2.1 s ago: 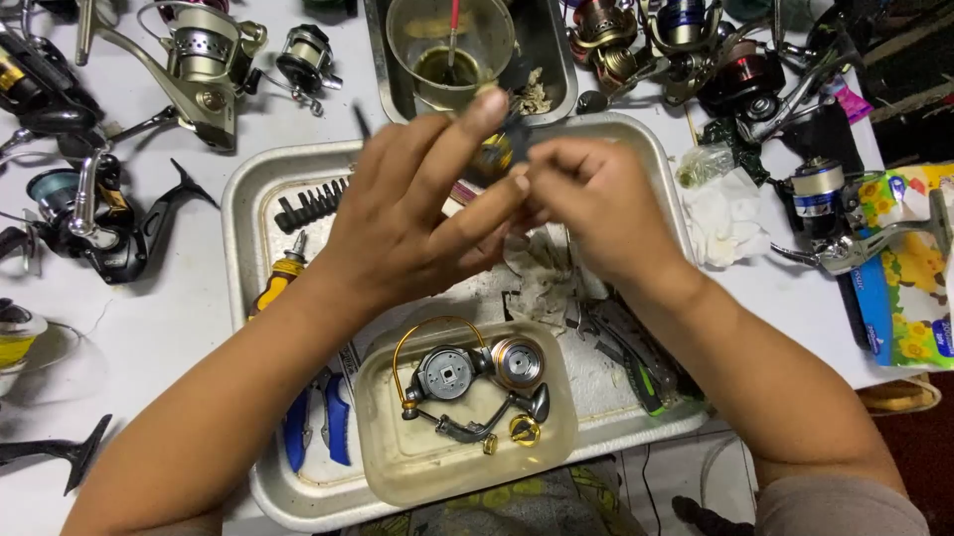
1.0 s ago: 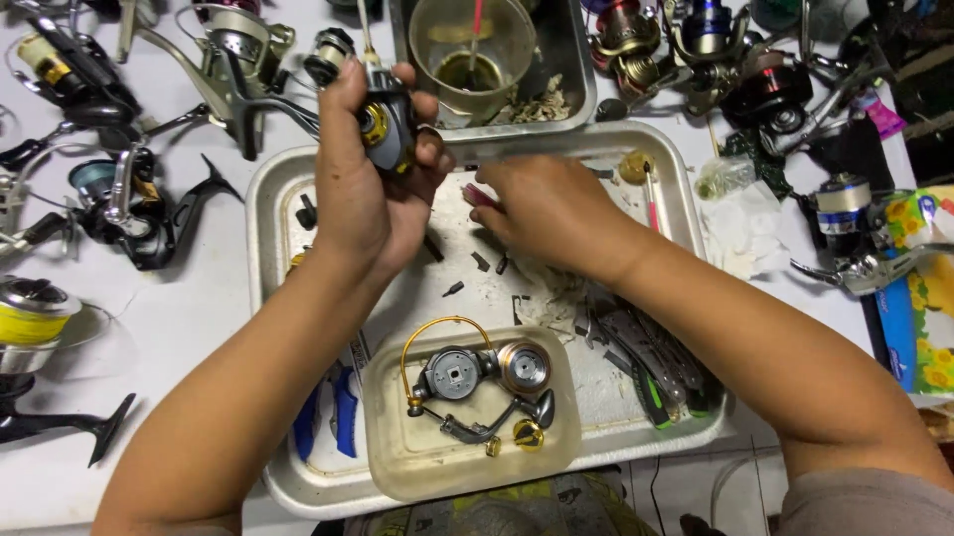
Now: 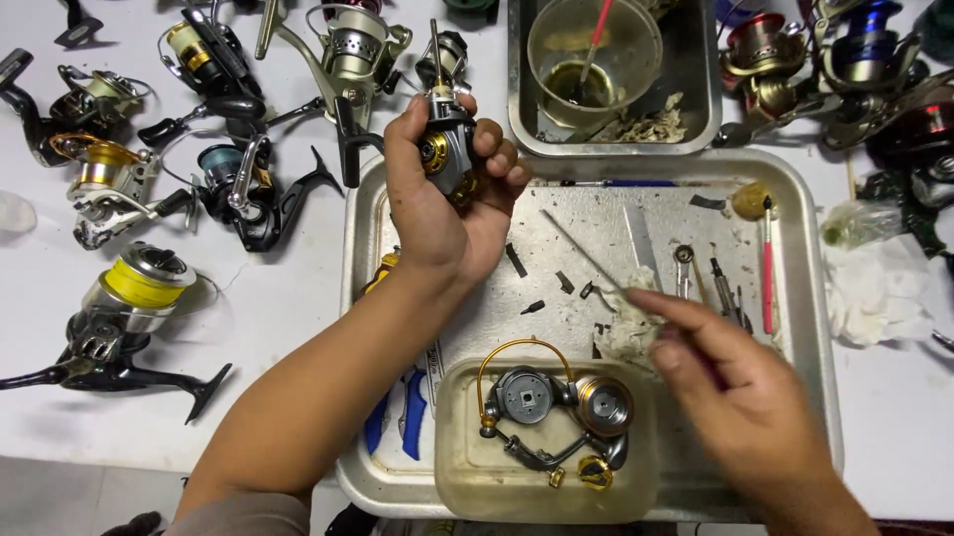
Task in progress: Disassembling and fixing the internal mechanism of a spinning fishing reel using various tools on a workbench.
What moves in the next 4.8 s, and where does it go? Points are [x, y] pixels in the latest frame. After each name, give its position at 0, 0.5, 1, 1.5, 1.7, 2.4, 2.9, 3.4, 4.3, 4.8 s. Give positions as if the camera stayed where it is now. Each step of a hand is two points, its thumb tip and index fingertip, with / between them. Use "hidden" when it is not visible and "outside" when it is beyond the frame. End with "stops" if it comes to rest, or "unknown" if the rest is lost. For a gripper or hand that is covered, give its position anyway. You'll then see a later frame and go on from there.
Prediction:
grey and gold spinning reel body: [449, 152] [468, 167] [472, 168] [475, 167] [474, 167] [483, 156] [485, 161] [482, 169] [499, 185] [534, 204]
red-handled long screwdriver: [638, 302] [581, 313] [579, 317] [580, 314] [579, 314] [590, 310] [582, 313] [579, 319] [576, 328] [604, 351]
left hand: [420, 106]/[465, 110] [442, 117]/[488, 125] [445, 117]/[494, 124] [448, 120]/[498, 127] [449, 119]/[499, 126] [454, 108]/[504, 127] [459, 116]/[506, 123] [458, 121]/[507, 128] [469, 140]/[524, 147] [497, 151]/[558, 158]
right hand: [658, 357]/[638, 296] [596, 350]/[570, 305] [599, 349]/[562, 310] [607, 348]/[565, 310] [605, 348]/[563, 310] [615, 341]/[573, 301] [606, 343]/[562, 307] [604, 349]/[557, 314] [602, 384]/[573, 321] [634, 412]/[614, 339]

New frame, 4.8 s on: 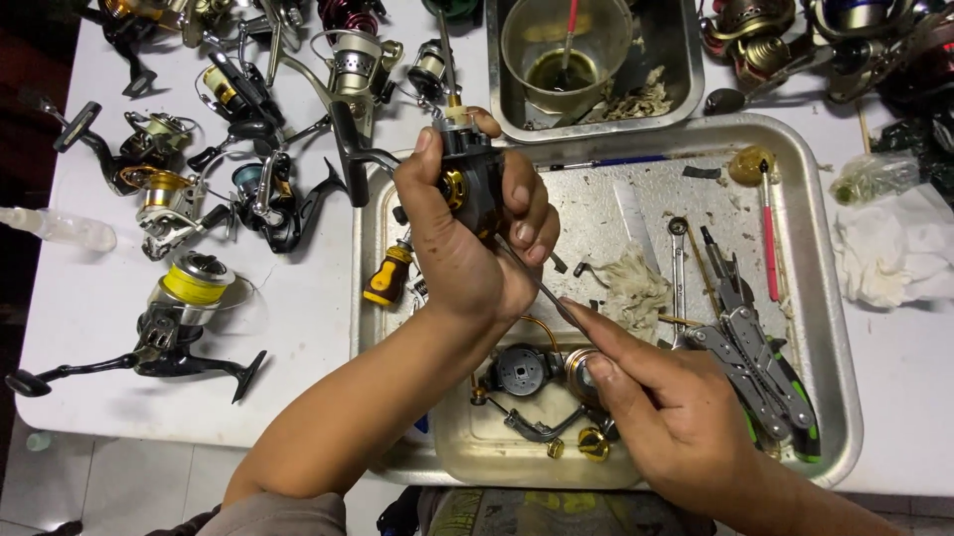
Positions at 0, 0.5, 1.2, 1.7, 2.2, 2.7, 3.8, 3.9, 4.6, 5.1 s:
grey and gold spinning reel body: [470, 182] [486, 187] [482, 186] [467, 187] [462, 189] [459, 192] [474, 191] [475, 191] [537, 190] [542, 205]
red-handled long screwdriver: [569, 317] [576, 325] [574, 324] [567, 325] [564, 324] [562, 324] [582, 298] [584, 292] [553, 203] [583, 186]
left hand: [427, 138]/[488, 139] [446, 144]/[510, 146] [446, 143]/[502, 153] [433, 146]/[490, 157] [425, 151]/[483, 154] [424, 154]/[480, 158] [438, 148]/[496, 155] [440, 152]/[497, 157] [512, 168]/[573, 196] [524, 172]/[607, 196]
right hand: [595, 371]/[576, 304] [607, 385]/[583, 314] [599, 379]/[569, 308] [587, 379]/[560, 311] [582, 377]/[564, 316] [578, 378]/[561, 313] [603, 345]/[584, 293] [608, 336]/[585, 285] [566, 239]/[542, 181] [555, 225]/[558, 168]

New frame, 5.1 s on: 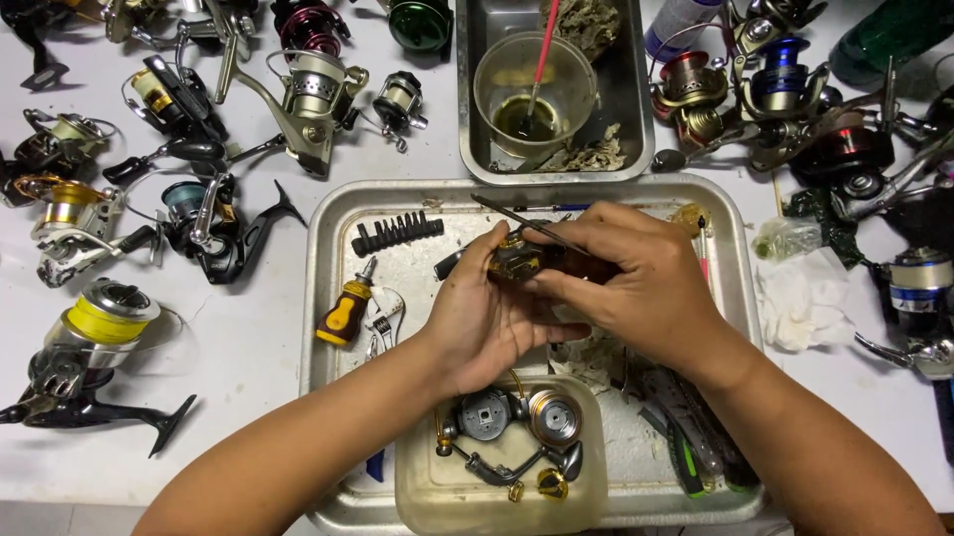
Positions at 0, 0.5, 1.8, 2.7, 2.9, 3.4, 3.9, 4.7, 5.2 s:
grey and gold spinning reel body: [519, 258] [518, 255] [513, 263] [508, 263] [481, 239] [410, 197] [392, 205] [392, 204] [398, 196]
red-handled long screwdriver: [553, 237] [549, 235] [537, 249] [531, 241] [574, 201] [562, 320] [552, 327] stops
grey folding multitool with bit driver: [687, 414] [687, 414] [687, 414] [687, 414] [687, 414] [687, 414] [687, 414] [687, 414] [676, 392]
left hand: [501, 224]/[577, 250] [502, 222]/[573, 244] [502, 243]/[522, 246] [493, 238]/[523, 249] [462, 213]/[525, 218] [380, 167]/[450, 156] [361, 180]/[429, 165] [362, 177]/[419, 166] [363, 172]/[431, 152]
right hand: [533, 281]/[538, 227] [533, 272]/[531, 218] [519, 294]/[515, 245] [521, 265]/[511, 247] [617, 235]/[575, 192] [589, 334]/[581, 302] [663, 290]/[660, 274] [652, 284]/[638, 288] [640, 432]/[680, 339]

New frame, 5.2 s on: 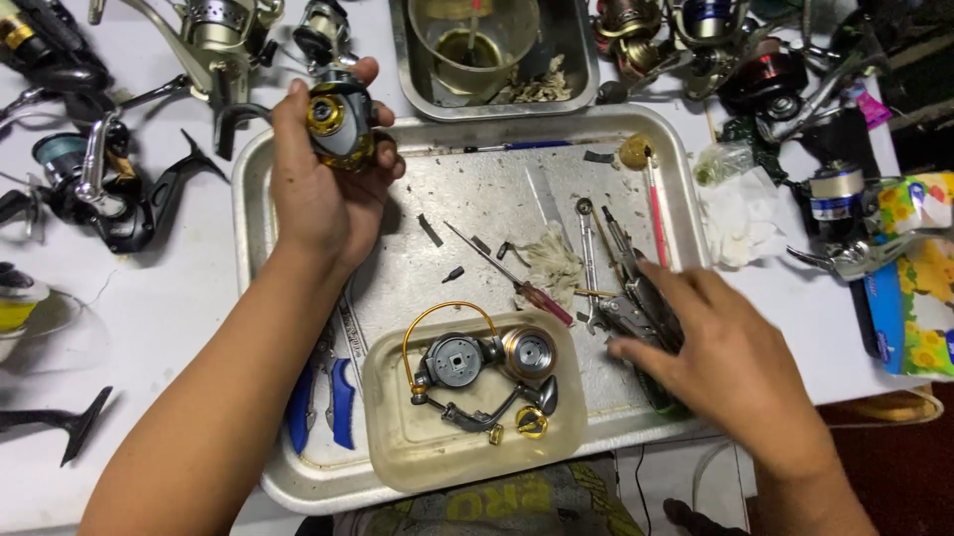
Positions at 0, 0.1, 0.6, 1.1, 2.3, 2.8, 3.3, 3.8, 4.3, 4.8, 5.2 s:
grey and gold spinning reel body: [340, 121] [343, 121] [350, 126] [375, 159] [374, 166] [375, 176] [373, 173] [374, 176] stops
grey folding multitool with bit driver: [644, 310] [638, 314] [682, 322] [525, 356] [529, 347] [505, 340] [507, 341] [505, 343] [493, 351] [485, 362] [485, 365]
left hand: [296, 87]/[373, 69] [304, 88]/[373, 74] [315, 83]/[370, 78] [335, 101]/[386, 114] [351, 114]/[389, 126] [352, 117]/[378, 133] [351, 120]/[377, 135] [349, 120]/[377, 135] [343, 125]/[376, 138] [336, 132]/[370, 140] [341, 137]/[379, 143]
right hand: [614, 354]/[643, 259] [619, 353]/[647, 267] [700, 344]/[661, 261] [528, 349]/[481, 292] [505, 378]/[485, 295] [486, 356]/[455, 279] [482, 362]/[460, 284] [481, 363]/[457, 287] [468, 366]/[448, 292] [471, 373]/[447, 301] [480, 374]/[451, 308]

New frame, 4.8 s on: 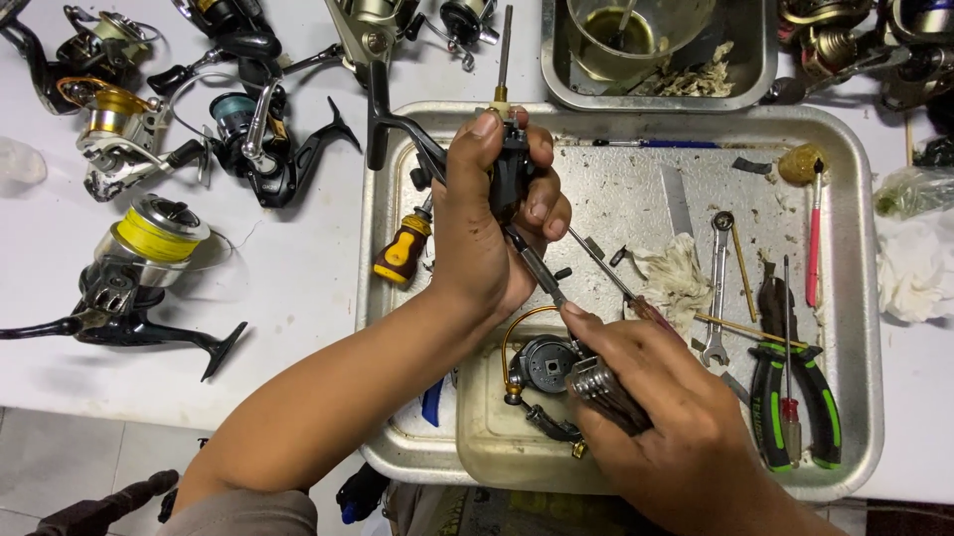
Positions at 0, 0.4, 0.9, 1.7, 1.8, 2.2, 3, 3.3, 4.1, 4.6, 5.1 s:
grey and gold spinning reel body: [507, 171] [511, 174] [507, 172] [515, 170] [514, 171] [515, 168] [502, 165] [505, 164] [531, 145] [546, 139] [670, 184]
grey folding multitool with bit driver: [604, 387] [600, 389] [597, 389] [599, 376] [599, 376] [606, 374] [618, 380] [621, 381] [870, 386] [707, 320] [758, 370]
left hand: [491, 121]/[519, 131] [496, 128]/[528, 135] [487, 126]/[523, 135] [495, 126]/[527, 145] [496, 127]/[526, 140] [494, 119]/[531, 132] [470, 122]/[533, 128] [473, 122]/[532, 126] [505, 105]/[545, 112] [505, 94]/[588, 107] [651, 121]/[719, 117]
right hand: [581, 392]/[571, 313] [588, 393]/[573, 320] [590, 396]/[573, 323] [583, 389]/[576, 322] [589, 389]/[573, 323] [577, 391]/[578, 316] [609, 388]/[596, 314] [616, 386]/[601, 313] [814, 400]/[870, 307] [663, 336]/[661, 245] [695, 292]/[653, 280]

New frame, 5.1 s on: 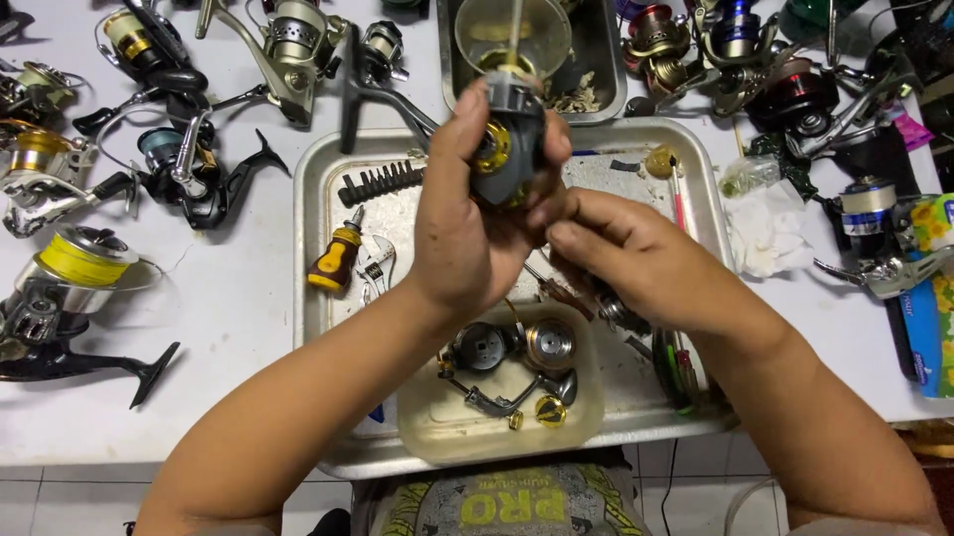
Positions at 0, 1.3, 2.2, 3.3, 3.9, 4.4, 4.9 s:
grey and gold spinning reel body: [507, 146] [439, 139] [390, 135] [415, 143] [411, 140] [399, 140] [543, 149]
grey folding multitool with bit driver: [611, 295] [586, 203] [423, 166] [447, 188] [443, 190] [480, 170] [608, 200]
small black pointed screwdriver bit: [481, 268] [481, 268] [481, 268] [469, 62] [475, 70] [560, 8] [619, 2]
left hand: [480, 99]/[531, 98] [431, 107]/[445, 112] [389, 105]/[396, 108] [422, 124]/[424, 121] [415, 123]/[420, 116] [357, 111]/[424, 109] [511, 136]/[540, 112]
right hand: [557, 240]/[530, 239] [547, 186]/[546, 205] [477, 268]/[475, 260] [464, 68]/[459, 51] [452, 135]/[435, 79] [427, 225]/[468, 83] [548, 180]/[583, 95]

